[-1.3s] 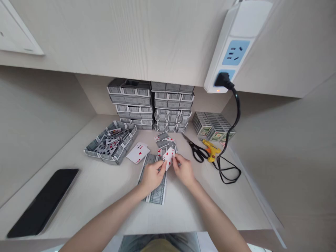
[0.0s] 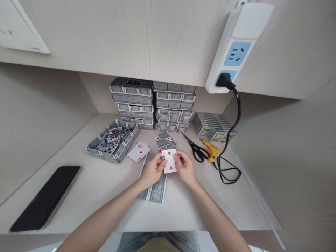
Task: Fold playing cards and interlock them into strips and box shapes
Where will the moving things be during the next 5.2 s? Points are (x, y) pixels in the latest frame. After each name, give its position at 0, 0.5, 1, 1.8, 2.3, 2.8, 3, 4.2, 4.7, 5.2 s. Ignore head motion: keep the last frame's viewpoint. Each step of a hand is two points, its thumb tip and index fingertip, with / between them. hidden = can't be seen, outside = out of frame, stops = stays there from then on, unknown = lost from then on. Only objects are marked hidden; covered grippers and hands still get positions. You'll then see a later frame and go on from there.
two of hearts playing card folded with a gray-backed card: (170, 161) (165, 162) (164, 161) (164, 161) (164, 162) (165, 163) (165, 164) (165, 167) (163, 168) (163, 171)
left hand: (167, 162)/(167, 160) (161, 156)/(162, 153) (159, 157)/(159, 149) (159, 158)/(158, 150) (160, 158)/(158, 150) (161, 157)/(161, 157) (159, 158)/(161, 157) (160, 159)/(161, 158) (158, 159)/(160, 160) (160, 161)/(163, 162)
right hand: (175, 156)/(173, 155) (170, 158)/(168, 157) (169, 159)/(168, 151) (170, 159)/(170, 152) (170, 159)/(168, 150) (170, 158)/(167, 156) (171, 159)/(168, 158) (170, 158)/(169, 159) (172, 157)/(165, 158) (169, 159)/(165, 168)

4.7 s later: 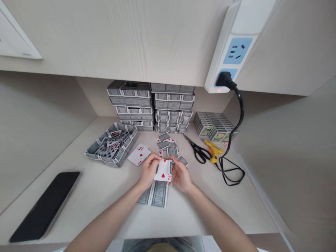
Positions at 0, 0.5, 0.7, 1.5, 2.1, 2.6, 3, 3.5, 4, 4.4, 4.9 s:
two of hearts playing card folded with a gray-backed card: (164, 171) (164, 174) (164, 172) (165, 173) (163, 174) (163, 173) (164, 173) (165, 175) (168, 164) (166, 163) (163, 166)
left hand: (159, 161)/(161, 163) (161, 163)/(163, 164) (161, 162)/(164, 163) (166, 162)/(164, 167) (163, 158)/(159, 167) (164, 160)/(158, 169) (162, 160)/(159, 168) (164, 164)/(162, 170) (167, 162)/(164, 165) (166, 163)/(162, 166) (163, 160)/(162, 158)
right hand: (173, 159)/(166, 161) (170, 162)/(166, 170) (170, 162)/(167, 169) (167, 164)/(168, 172) (168, 166)/(168, 174) (168, 167)/(168, 174) (168, 164)/(168, 173) (166, 165)/(168, 175) (173, 158)/(172, 166) (172, 159)/(170, 153) (168, 165)/(170, 165)

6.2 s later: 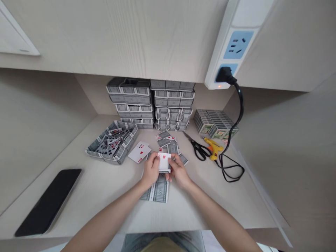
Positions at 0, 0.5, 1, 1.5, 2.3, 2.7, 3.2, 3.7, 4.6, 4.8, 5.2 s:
two of hearts playing card folded with a gray-backed card: (164, 162) (164, 163) (164, 165) (165, 167) (166, 168) (167, 169) (166, 169) (166, 167) (165, 161) stops
left hand: (158, 159)/(160, 161) (159, 159)/(160, 158) (159, 159)/(160, 160) (160, 160)/(162, 162) (162, 157)/(168, 160) (167, 160)/(171, 161) (164, 160)/(168, 161) (163, 158)/(167, 160) (161, 156)/(164, 153) (162, 156)/(165, 155) (159, 156)/(162, 154)
right hand: (168, 159)/(169, 159) (169, 159)/(168, 158) (169, 160)/(168, 160) (172, 156)/(165, 162) (169, 160)/(163, 165) (167, 161)/(160, 162) (167, 163)/(162, 167) (167, 162)/(162, 163) (168, 160)/(165, 162) (171, 160)/(167, 163) (168, 161)/(163, 158)

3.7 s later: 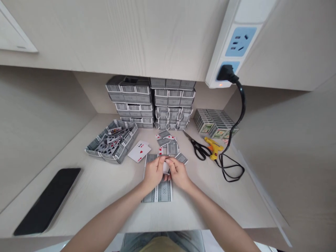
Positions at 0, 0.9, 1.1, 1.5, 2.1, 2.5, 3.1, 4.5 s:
two of hearts playing card folded with a gray-backed card: (166, 167) (165, 160) (164, 161) (164, 162) (168, 157) (168, 158) (166, 162) (167, 165)
left hand: (163, 158)/(167, 159) (160, 155)/(163, 152) (162, 155)/(165, 154) (159, 155)/(162, 153) (166, 163)/(164, 161) (167, 166)/(166, 164) (163, 168)/(162, 168) (170, 175)/(167, 166)
right hand: (166, 161)/(162, 162) (168, 160)/(165, 161) (171, 159)/(167, 162) (167, 160)/(163, 157) (174, 154)/(170, 152) (172, 156)/(169, 151) (167, 161)/(167, 152) (166, 164)/(166, 158)

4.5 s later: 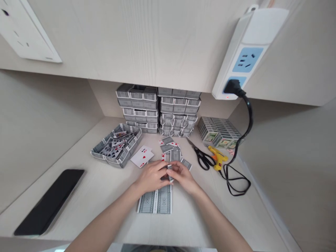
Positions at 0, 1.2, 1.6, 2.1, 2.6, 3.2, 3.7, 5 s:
two of hearts playing card folded with a gray-backed card: (170, 172) (172, 162) (170, 164) (169, 164) (171, 164) (171, 164) (169, 159) (172, 165)
left hand: (173, 184)/(170, 174) (170, 173)/(171, 161) (166, 171)/(169, 156) (164, 170)/(169, 156) (166, 170)/(169, 155) (168, 170)/(170, 156) (166, 166)/(167, 153) (169, 166)/(172, 161)
right hand: (169, 172)/(169, 165) (171, 174)/(177, 152) (175, 164)/(174, 159) (175, 166)/(175, 166) (176, 165)/(176, 165) (175, 165)/(174, 168) (173, 166)/(171, 162) (171, 169)/(175, 157)

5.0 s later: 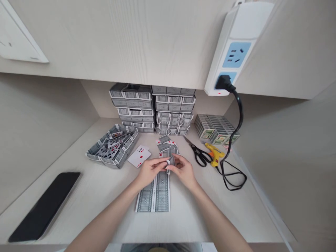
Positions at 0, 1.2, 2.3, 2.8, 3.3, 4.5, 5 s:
two of hearts playing card folded with a gray-backed card: (169, 164) (168, 167) (165, 170) (163, 171) (167, 171) (166, 170) (170, 170)
left hand: (166, 165)/(169, 159) (165, 162)/(165, 162) (162, 161)/(161, 169) (161, 159)/(159, 167) (166, 165)/(163, 170) (163, 161)/(161, 170) (169, 170)/(165, 176)
right hand: (167, 167)/(172, 155) (163, 178)/(166, 158) (164, 169)/(169, 167) (162, 171)/(169, 170) (169, 162)/(166, 167) (170, 162)/(167, 177) (172, 160)/(170, 173)

